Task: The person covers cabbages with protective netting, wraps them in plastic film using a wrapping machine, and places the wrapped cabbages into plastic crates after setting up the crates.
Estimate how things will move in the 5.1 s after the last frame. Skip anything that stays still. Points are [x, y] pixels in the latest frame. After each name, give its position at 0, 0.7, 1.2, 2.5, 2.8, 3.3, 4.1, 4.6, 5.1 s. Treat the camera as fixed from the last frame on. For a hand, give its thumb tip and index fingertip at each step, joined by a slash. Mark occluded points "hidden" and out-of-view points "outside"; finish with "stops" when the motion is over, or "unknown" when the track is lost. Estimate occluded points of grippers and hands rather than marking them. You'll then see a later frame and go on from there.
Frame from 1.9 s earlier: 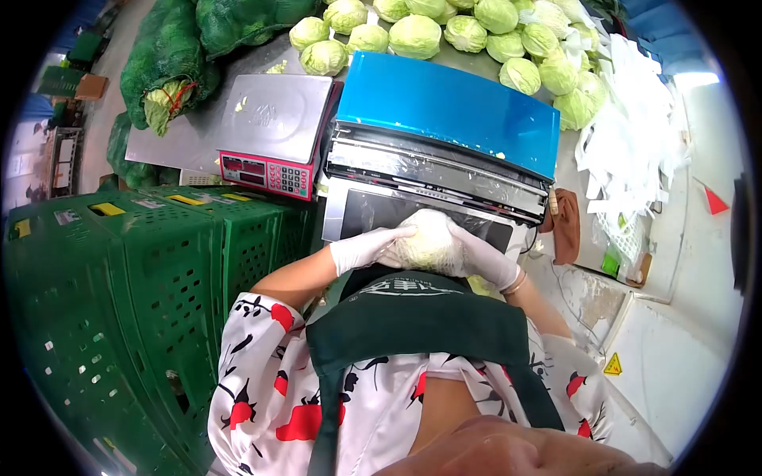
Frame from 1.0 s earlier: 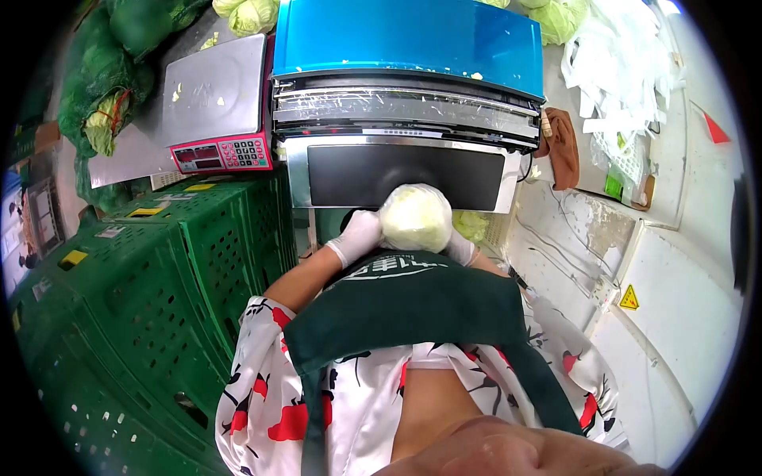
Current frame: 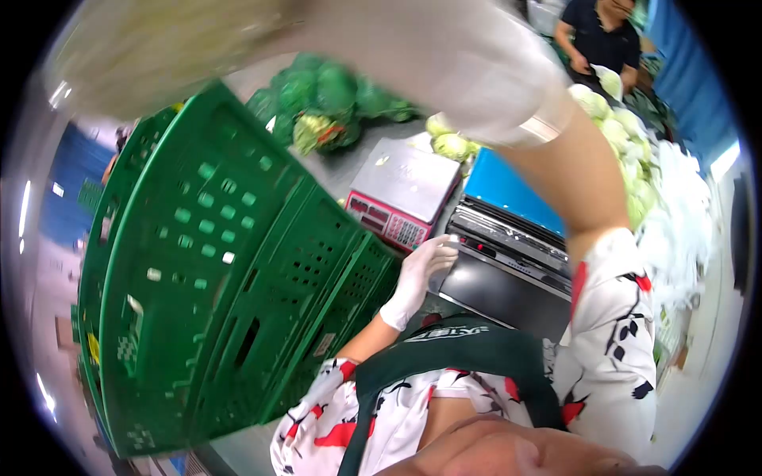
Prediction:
cabbage in white netting: hidden [611, 98] [584, 94] [550, 196] [550, 196] [546, 188] [510, 298] [513, 303] [508, 333]
clear plastic film: [512, 236] [512, 236] [512, 236] [523, 245] [532, 254] [539, 219] [536, 287] [537, 321] [530, 250]
left hand: [434, 247]/[448, 239] [510, 225]/[515, 216] [520, 212]/[521, 207] [479, 225]/[470, 194] [497, 246]/[508, 244] [530, 214]/[536, 160] [504, 281]/[501, 298] [467, 271]/[472, 271] [494, 314]/[505, 307]
right hand: [405, 30]/[369, 25] [559, 91]/[575, 93] [573, 86]/[597, 107] [572, 262]/[594, 261] [581, 268]/[575, 263] [549, 217]/[564, 172] [534, 289]/[516, 297] [562, 314]/[551, 327] [491, 334]/[487, 316]

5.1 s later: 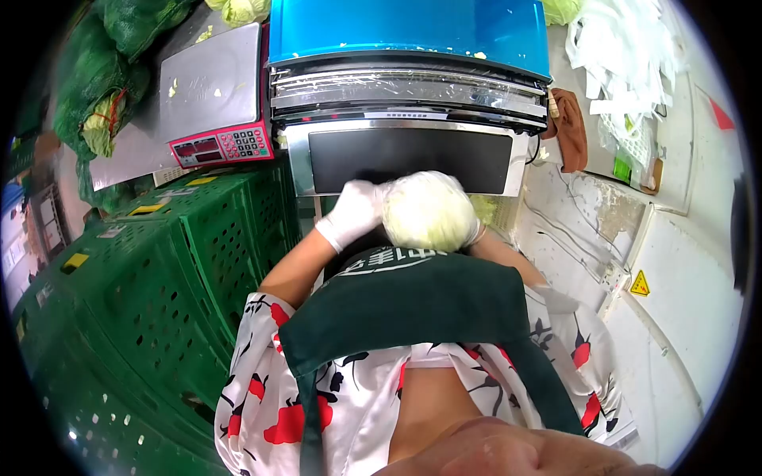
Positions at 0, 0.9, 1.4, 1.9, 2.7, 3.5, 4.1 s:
cabbage in white netting: hidden hidden hidden hidden outside [197, 86] [197, 41]
left hand: [394, 202]/[405, 189] [231, 249]/[242, 207] [273, 211]/[290, 175] [400, 66]/[401, 51] [403, 6]/outside [202, 80]/[170, 87] [219, 50]/[186, 32]

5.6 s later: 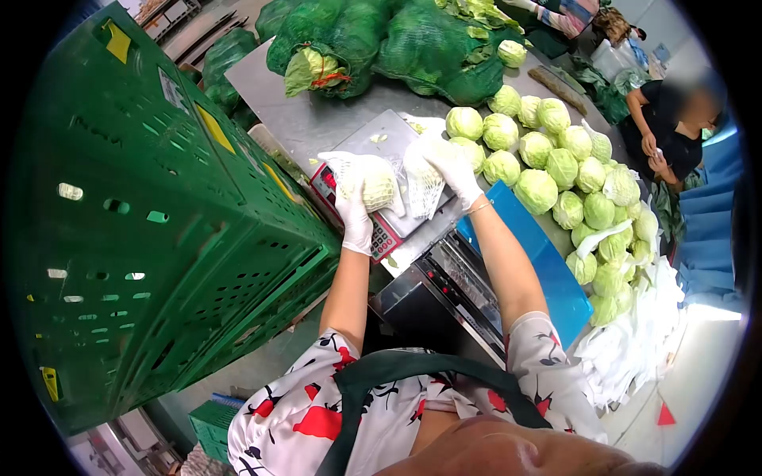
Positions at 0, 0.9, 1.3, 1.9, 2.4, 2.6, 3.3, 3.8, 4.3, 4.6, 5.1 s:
cabbage in white netting: [370, 183] [537, 285] [539, 286] [539, 286] [525, 305] [461, 371] [447, 364] [437, 386] [437, 369] hidden hidden
clear plastic film: [474, 274] [474, 274] [487, 300] [561, 307] [504, 313] [478, 335] [471, 381] [490, 305] stops
left hand: [357, 175]/[350, 165] [535, 292]/[534, 250] [466, 283]/[468, 245] [535, 314]/[576, 258] [535, 310]/[536, 287] [471, 368]/[466, 358] [424, 344]/[435, 333] [439, 363]/[441, 359] [447, 302]/[470, 294] [420, 332]/[435, 322] [434, 320]/[444, 311]
right hand: [427, 155]/[439, 143] [555, 311]/[558, 304] [528, 345]/[540, 342] [586, 359]/[615, 325] [548, 323]/[546, 307] [494, 383]/[486, 365] [488, 390]/[476, 395] [448, 382]/[434, 373] [475, 394]/[447, 353] outside/[431, 172] [621, 217]/[616, 147]

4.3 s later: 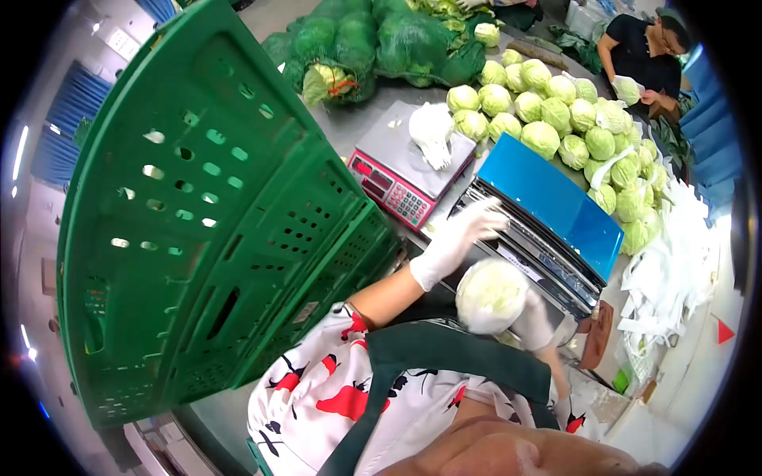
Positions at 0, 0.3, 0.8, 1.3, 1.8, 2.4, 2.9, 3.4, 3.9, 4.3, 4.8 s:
cabbage in white netting: [492, 295] outside hidden hidden hidden hidden hidden hidden hidden hidden hidden
cabbage in white netting: [431, 127] [431, 127] [431, 127] [432, 124] [424, 125] [460, 214] [452, 225] [511, 168] [560, 190] stops
cabbage in white netting: [611, 117] [611, 117] [611, 117] [609, 117] [611, 100] [432, 125] [427, 131] [566, 186] [585, 221] stops
clear plastic film: [542, 250] [542, 250] [542, 250] [542, 250] [542, 250] [542, 250] [542, 250] [542, 250] [542, 250] [533, 249] [565, 249]
left hand: [481, 209]/[499, 204] [466, 246]/[477, 242] [476, 243]/[484, 238] [438, 129]/[405, 102] [422, 119]/[420, 120] [438, 208]/[456, 199] [413, 226]/[449, 213] [512, 183]/[492, 150] [553, 204]/[540, 163] [491, 211]/[488, 180] [519, 212]/[526, 211]
right hand: [531, 289]/[496, 269] [436, 55]/[411, 16] [554, 65]/[547, 43] [606, 106]/[629, 118] [618, 100]/[612, 96] [424, 142]/[436, 101] [418, 140]/[432, 117] [559, 189]/[575, 175] [591, 219]/[601, 218] [577, 276]/[596, 281] [628, 334]/[626, 319]

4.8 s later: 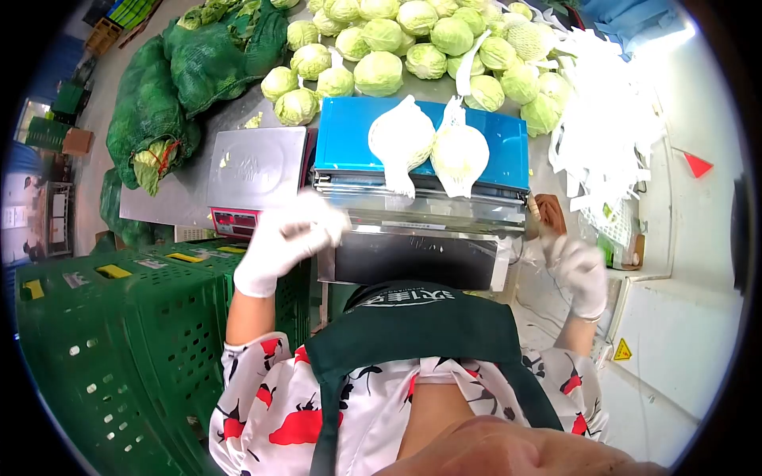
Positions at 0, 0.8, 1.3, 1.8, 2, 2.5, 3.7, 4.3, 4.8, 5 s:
cabbage in white netting: [401, 137] [403, 148] [398, 259] [404, 253] [403, 258] [408, 286] hidden hidden hidden hidden
cabbage in white netting: [460, 152] [464, 159] [450, 265] [454, 262] [460, 264] [458, 294] hidden hidden hidden hidden
clear plastic film: [429, 226] [427, 197] [422, 242] [427, 250] [430, 258] [422, 208] stops
left hand: [329, 242]/[340, 229] [383, 156]/[390, 154] [382, 249]/[393, 268] [358, 275]/[370, 259] [347, 240]/[355, 231] [380, 263]/[387, 266] [292, 334]/[305, 316] [340, 296]/[354, 282] [422, 187]/[430, 180] [425, 173]/[430, 168]
right hand: [567, 281]/[557, 265] [482, 164]/[466, 162] [471, 247]/[448, 261] [486, 281]/[481, 280] [503, 261]/[494, 274] [447, 289]/[454, 289] unknown

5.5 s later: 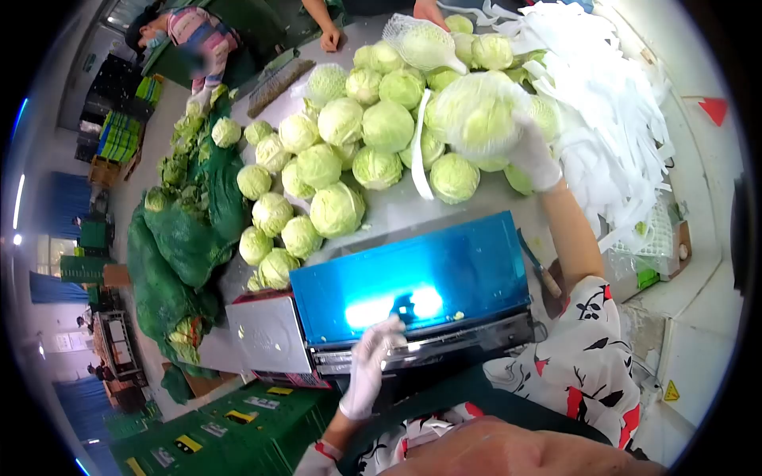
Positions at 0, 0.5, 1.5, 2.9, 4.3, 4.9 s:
large cabbage in white netting: [482, 115] [387, 315] [402, 317] [402, 317] [402, 317] [398, 300]
clear plastic film: [435, 343] [435, 343] [416, 344] [402, 338] [427, 356] [422, 306]
left hand: [390, 337]/[394, 319] [377, 327]/[350, 292] [322, 382]/[318, 371] [326, 354]/[325, 350] [352, 392]/[356, 391] [396, 340]/[369, 267]
right hand: [506, 121]/[487, 106] [409, 350]/[421, 294] [531, 371]/[528, 361] [467, 349]/[465, 344] [495, 388]/[496, 389] [423, 337]/[406, 262]

